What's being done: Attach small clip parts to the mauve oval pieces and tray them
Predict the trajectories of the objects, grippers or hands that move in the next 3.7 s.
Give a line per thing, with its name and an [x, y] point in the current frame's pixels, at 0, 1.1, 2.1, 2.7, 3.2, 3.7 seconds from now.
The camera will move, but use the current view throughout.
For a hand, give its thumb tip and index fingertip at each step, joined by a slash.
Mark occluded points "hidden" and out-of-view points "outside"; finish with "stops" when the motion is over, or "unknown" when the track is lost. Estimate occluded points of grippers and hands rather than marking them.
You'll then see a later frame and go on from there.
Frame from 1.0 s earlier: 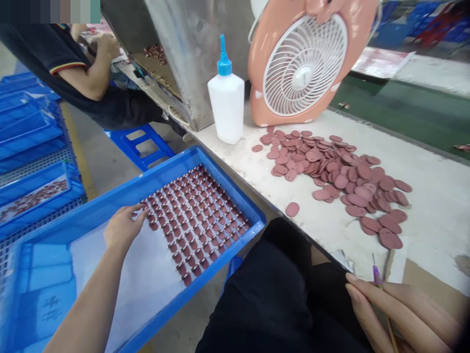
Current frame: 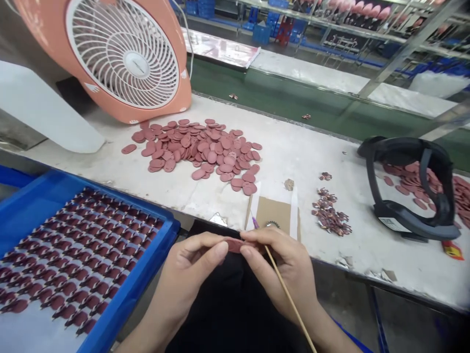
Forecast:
wooden glue applicator with purple tip: [286, 292] [346, 257] [377, 287] [375, 281] [358, 297] [345, 236]
mauve oval piece: [234, 244] [248, 254] [253, 262] [255, 259] [255, 258] [251, 254]
left hand: [226, 246]/[230, 250] [254, 254]/[257, 244] [261, 263]/[260, 252] [262, 259]/[262, 246] [262, 260]/[262, 247] [257, 252]/[258, 244]
right hand: [245, 248]/[242, 240] [321, 248]/[300, 242] [318, 261]/[293, 254] [320, 262]/[295, 258] [299, 274]/[277, 271] [286, 225]/[276, 226]

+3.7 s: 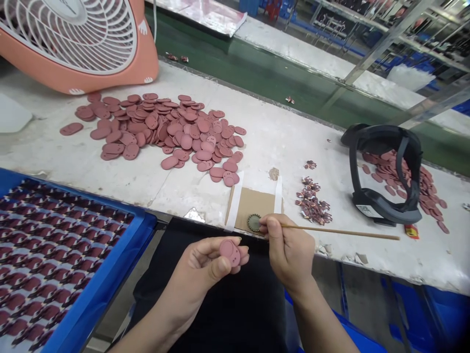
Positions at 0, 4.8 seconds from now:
wooden glue applicator with purple tip: [329, 230] [456, 332]
mauve oval piece: [230, 254] [233, 279]
left hand: [235, 256]/[237, 244] [243, 283]/[236, 255]
right hand: [269, 220]/[259, 221] [359, 271]/[342, 251]

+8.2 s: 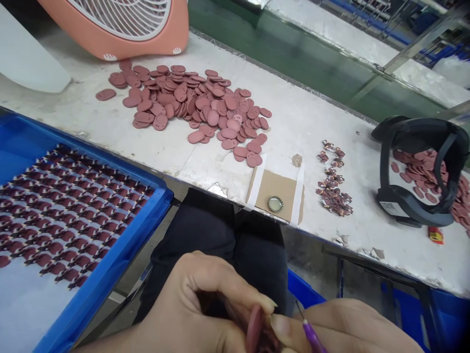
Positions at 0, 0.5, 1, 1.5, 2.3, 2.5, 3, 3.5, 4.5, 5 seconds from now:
wooden glue applicator with purple tip: hidden hidden [310, 310] [336, 318] [352, 316] [318, 309] [179, 313] [204, 263] [200, 263] [233, 268]
mauve oval piece: [254, 329] [250, 330] [238, 255] [235, 247] [233, 243] [230, 245] [155, 221] outside [8, 276] outside
small maroon and white clip part: [269, 338] [262, 339] [248, 270] [241, 243] [238, 232] [234, 237] [139, 235] outside outside outside
left hand: outside/[276, 317] outside/[271, 321] [245, 266]/[247, 260] [241, 245]/[241, 248] [226, 228]/[239, 247] [224, 227]/[242, 248] [136, 242]/[137, 235] outside [8, 276]/outside [128, 165]/[132, 152]

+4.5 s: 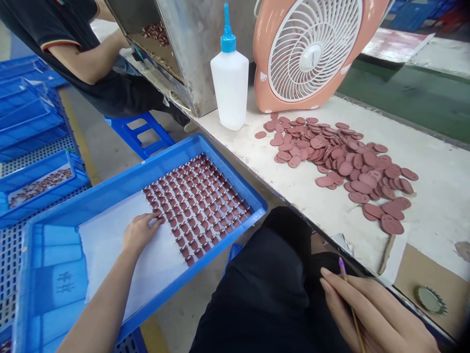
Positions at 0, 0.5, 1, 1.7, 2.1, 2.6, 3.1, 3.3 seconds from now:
wooden glue applicator with purple tip: [355, 318] [401, 352] outside outside outside hidden hidden hidden
mauve oval piece: [324, 181] [324, 181] [351, 210] [442, 333] [400, 330] [364, 276] [435, 325] [447, 338]
left hand: [161, 220]/[158, 215] [280, 189]/[282, 179] [352, 213]/[345, 214] outside/[410, 300] outside/[459, 328] [379, 280]/[367, 264] [459, 337]/[442, 314] outside/[454, 323]
right hand: [331, 283]/[331, 280] [366, 296]/[368, 291] [408, 315]/[408, 308] outside/[454, 319] [419, 342]/[416, 320] outside unknown

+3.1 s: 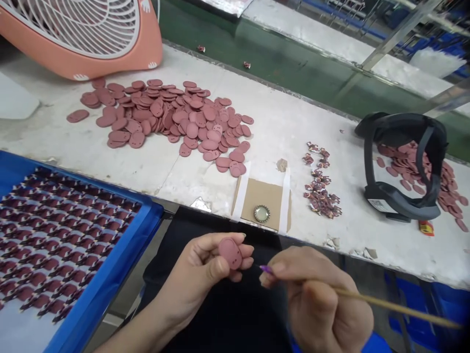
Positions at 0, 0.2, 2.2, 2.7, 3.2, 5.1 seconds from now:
wooden glue applicator with purple tip: [363, 298] [355, 322] [362, 295] [356, 220] [368, 275] [376, 77]
mauve oval piece: [230, 254] [231, 262] [236, 259] [232, 251] [235, 255] [212, 207]
left hand: [233, 258]/[239, 239] [236, 268]/[241, 242] [243, 267]/[245, 243] [240, 255]/[241, 237] [242, 261]/[243, 239] [209, 204]/[221, 202]
right hand: [312, 287]/[274, 273] [301, 315]/[265, 288] [285, 279]/[258, 274] [286, 212]/[272, 219] [299, 264]/[267, 263] [300, 76]/[298, 79]

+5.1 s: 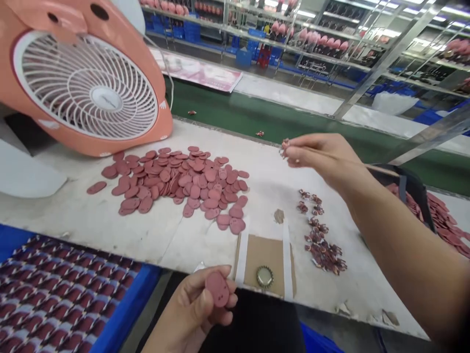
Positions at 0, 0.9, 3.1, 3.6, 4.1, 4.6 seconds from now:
wooden glue applicator with purple tip: [342, 159] outside hidden outside outside outside
mauve oval piece: [217, 289] outside outside outside outside outside
small maroon and white clip part: [284, 148] outside hidden hidden outside outside
left hand: [215, 292]/[226, 277] outside outside unknown
right hand: [284, 154]/[282, 154] outside unknown

